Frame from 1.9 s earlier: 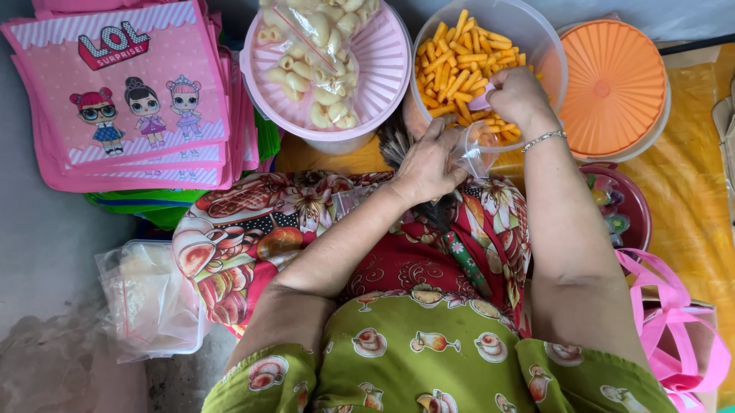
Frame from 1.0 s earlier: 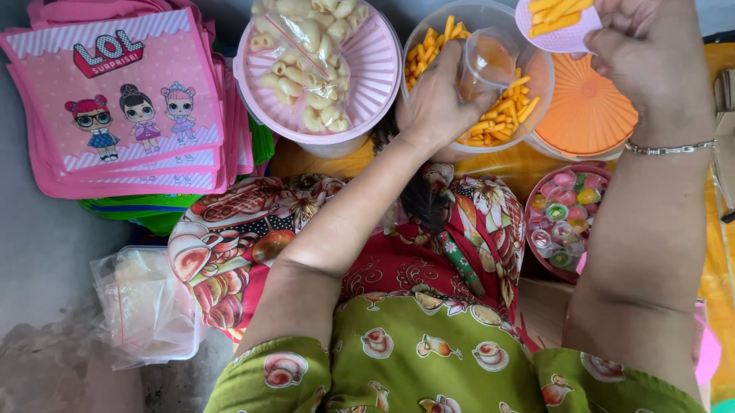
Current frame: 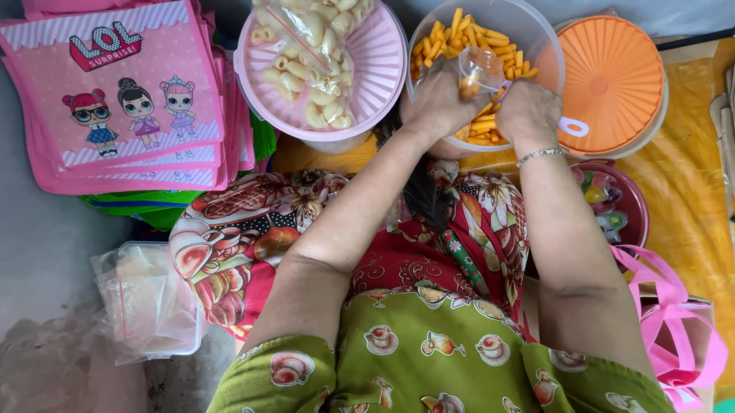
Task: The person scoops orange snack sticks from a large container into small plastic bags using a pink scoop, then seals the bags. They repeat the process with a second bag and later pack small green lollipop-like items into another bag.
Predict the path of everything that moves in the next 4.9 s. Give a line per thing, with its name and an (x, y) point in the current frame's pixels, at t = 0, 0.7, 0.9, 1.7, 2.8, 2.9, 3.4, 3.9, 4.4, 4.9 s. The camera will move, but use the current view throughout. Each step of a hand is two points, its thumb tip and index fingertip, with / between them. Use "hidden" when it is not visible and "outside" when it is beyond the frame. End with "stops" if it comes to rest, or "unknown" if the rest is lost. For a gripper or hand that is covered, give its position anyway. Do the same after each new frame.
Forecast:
small clear zip bag for orange snack sticks: (479, 73) (487, 73) (499, 63) (502, 59) (493, 61) (492, 62) (495, 74) (498, 65) (497, 72) (499, 77)
lilac-pink plastic scoop: (540, 114) (522, 102) (517, 99) (547, 19) (513, 101) (524, 111) stops
left hand: (491, 94)/(467, 75) (503, 91)/(491, 66) (512, 86)/(501, 40) (507, 85)/(478, 51) (506, 77)/(486, 39) (503, 83)/(486, 39) (482, 108)/(454, 20) (497, 119)/(497, 74) (495, 119)/(492, 75) (490, 123)/(497, 85)
right hand: (517, 110)/(516, 106) (503, 96)/(499, 101) (512, 87)/(506, 80) (564, 31)/(552, 9) (531, 64)/(531, 53) (531, 56)/(531, 37) (516, 76)/(513, 76) (524, 72)/(530, 64) (540, 68)/(532, 61) (539, 74)/(535, 67)

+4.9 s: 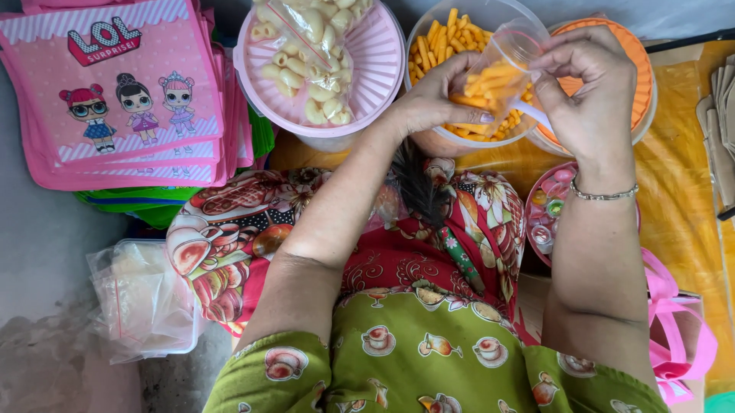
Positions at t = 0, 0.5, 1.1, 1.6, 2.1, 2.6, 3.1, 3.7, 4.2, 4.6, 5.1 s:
small clear zip bag for orange snack sticks: (498, 75) (494, 89) (401, 136) (371, 155) (377, 166) (387, 175) (393, 176) (395, 177) (388, 175) (392, 176) (393, 180)
lilac-pink plastic scoop: (525, 109) (525, 109) (506, 99) (530, 112) (664, 93) (636, 102) (655, 102) outside (461, 125) (517, 82) (451, 51)
round orange ribbed lid: (620, 80) (620, 80) (620, 80) (620, 80) (620, 80) (604, 81) (604, 76) (685, 46) (494, 57) (490, 58) (488, 63)
left hand: (490, 120)/(496, 83) (496, 129)/(502, 85) (408, 173)/(405, 125) (387, 183)/(381, 151) (389, 193)/(384, 167) (399, 200)/(397, 176) (404, 202)/(399, 176) (405, 204)/(401, 178) (399, 201)/(394, 174) (403, 202)/(399, 174) (405, 203)/(400, 173)
right hand: (538, 72)/(534, 64) (526, 81)/(524, 76) (536, 119)/(540, 112) (549, 163)/(551, 146) (617, 144)/(623, 138) (619, 127)/(628, 135) (613, 129)/(636, 136) (710, 71)/(730, 79) (494, 131)/(493, 124) (542, 110)/(531, 87) (491, 67)/(483, 65)

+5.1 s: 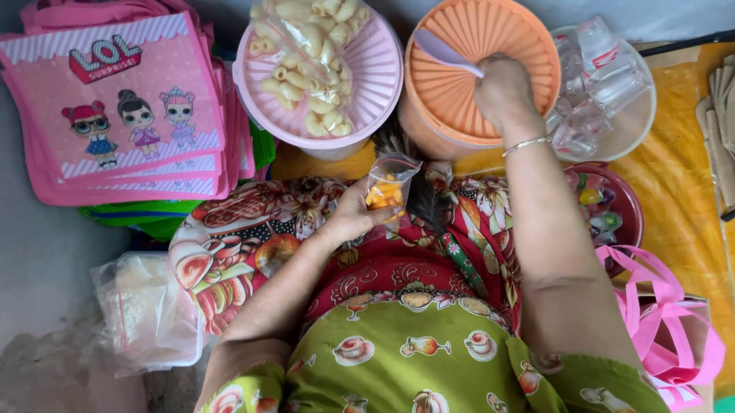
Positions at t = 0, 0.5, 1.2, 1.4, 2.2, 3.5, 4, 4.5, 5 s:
small clear zip bag for orange snack sticks: (389, 186) (399, 178) (434, 174) (430, 174) (433, 195) (431, 183) (429, 197) (434, 179) (507, 83)
lilac-pink plastic scoop: (446, 54) (510, 67) (522, 70) stops
left hand: (402, 208)/(396, 179) (407, 204)/(403, 170) (444, 199)/(447, 152) (444, 203)/(447, 154) (449, 209)/(453, 160) (447, 202)/(447, 168) (448, 201)/(455, 172) (450, 183)/(449, 162) (509, 82)/(513, 53)
right hand: (487, 69)/(478, 67) (519, 89)/(530, 74) (436, 201)/(446, 161) (436, 198)/(443, 155) (438, 193)/(434, 177) (451, 177)/(445, 169) (441, 184)/(435, 172) (465, 166)/(474, 138) (544, 75)/(545, 71)

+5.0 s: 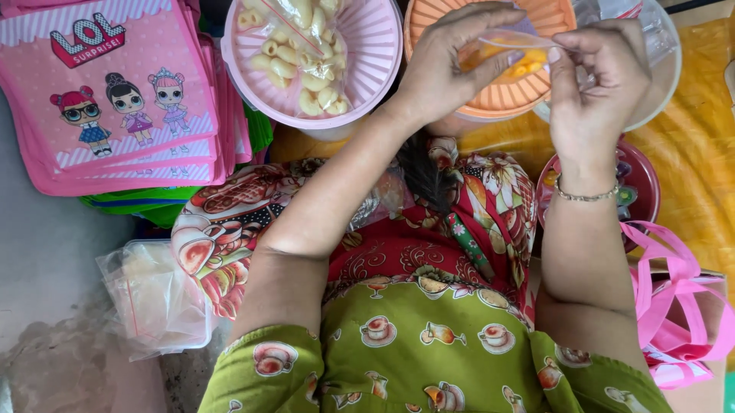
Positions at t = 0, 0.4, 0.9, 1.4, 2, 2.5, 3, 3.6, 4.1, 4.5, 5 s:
small clear zip bag for orange snack sticks: (514, 56) (522, 61) (480, 140) (476, 160) (471, 175) (469, 182) (467, 184) (474, 183) (467, 187) (462, 190) (453, 96)
left hand: (516, 55)/(521, 21) (509, 55)/(501, 30) (486, 124)/(483, 113) (483, 147)/(481, 139) (479, 164)/(476, 154) (476, 171)/(476, 167) (472, 171)/(472, 171) (461, 170)/(457, 170) (444, 176)/(437, 174) (447, 164)/(446, 172) (391, 128)/(385, 113)
right hand: (555, 46)/(557, 41) (553, 49)/(559, 44) (529, 125)/(538, 123) (494, 149)/(500, 147) (484, 165)/(489, 168) (486, 172)/(493, 174) (488, 174)/(497, 173) (510, 173)/(521, 181) (505, 176)/(513, 186) (506, 166)/(514, 173) (505, 84)/(500, 88)

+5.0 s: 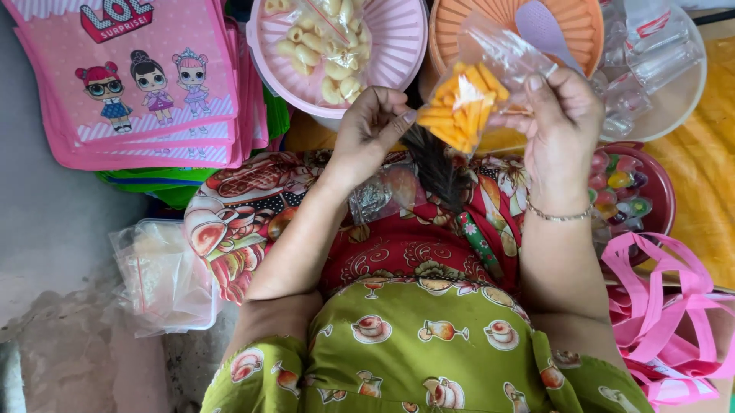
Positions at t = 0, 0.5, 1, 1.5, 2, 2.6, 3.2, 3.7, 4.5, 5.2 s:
small clear zip bag for orange snack sticks: (477, 89) (423, 34) (413, 28) (405, 46) stops
left hand: (411, 119)/(405, 104) (348, 145)/(343, 137) (350, 155)/(343, 147) (350, 157)/(343, 145) (118, 230)/(103, 232) (149, 314)/(134, 299) (189, 281)/(189, 298) (166, 317)/(167, 298) (197, 304)/(191, 296) (121, 329)/(126, 308)
right hand: (530, 80)/(524, 84) (453, 44)/(453, 22) (447, 45)/(446, 15) (508, 294)/(485, 280) (459, 264)/(427, 239) (423, 192)/(414, 180) (424, 183)/(417, 175) (425, 179)/(419, 174) stops

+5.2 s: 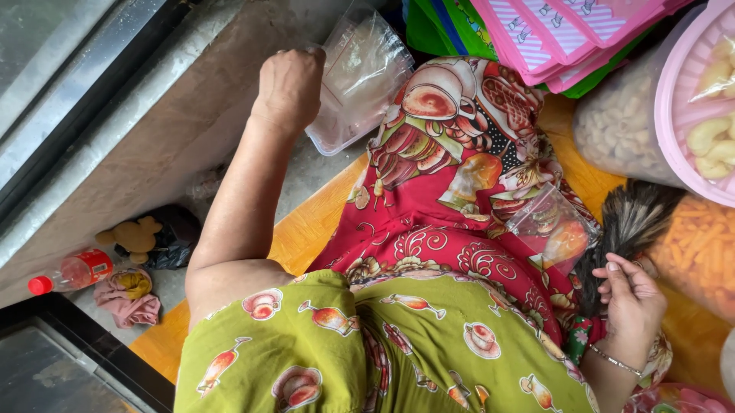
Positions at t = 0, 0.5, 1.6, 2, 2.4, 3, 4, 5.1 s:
small empty clear zip bag: (324, 60) (458, 71) (669, 311) (684, 331) (685, 323) (684, 323) (685, 310) (667, 313)
left hand: (292, 84)/(311, 73) (438, 86)/(440, 15) (679, 313)/(672, 303) (691, 341)/(675, 329) (684, 340)/(666, 325) (647, 339)/(653, 323) (673, 331)/(709, 303) (662, 333)/(686, 313)
right hand: (613, 264)/(609, 255) (624, 267)/(626, 256) (726, 324)/outside outside outside (733, 336)/(726, 342) outside outside

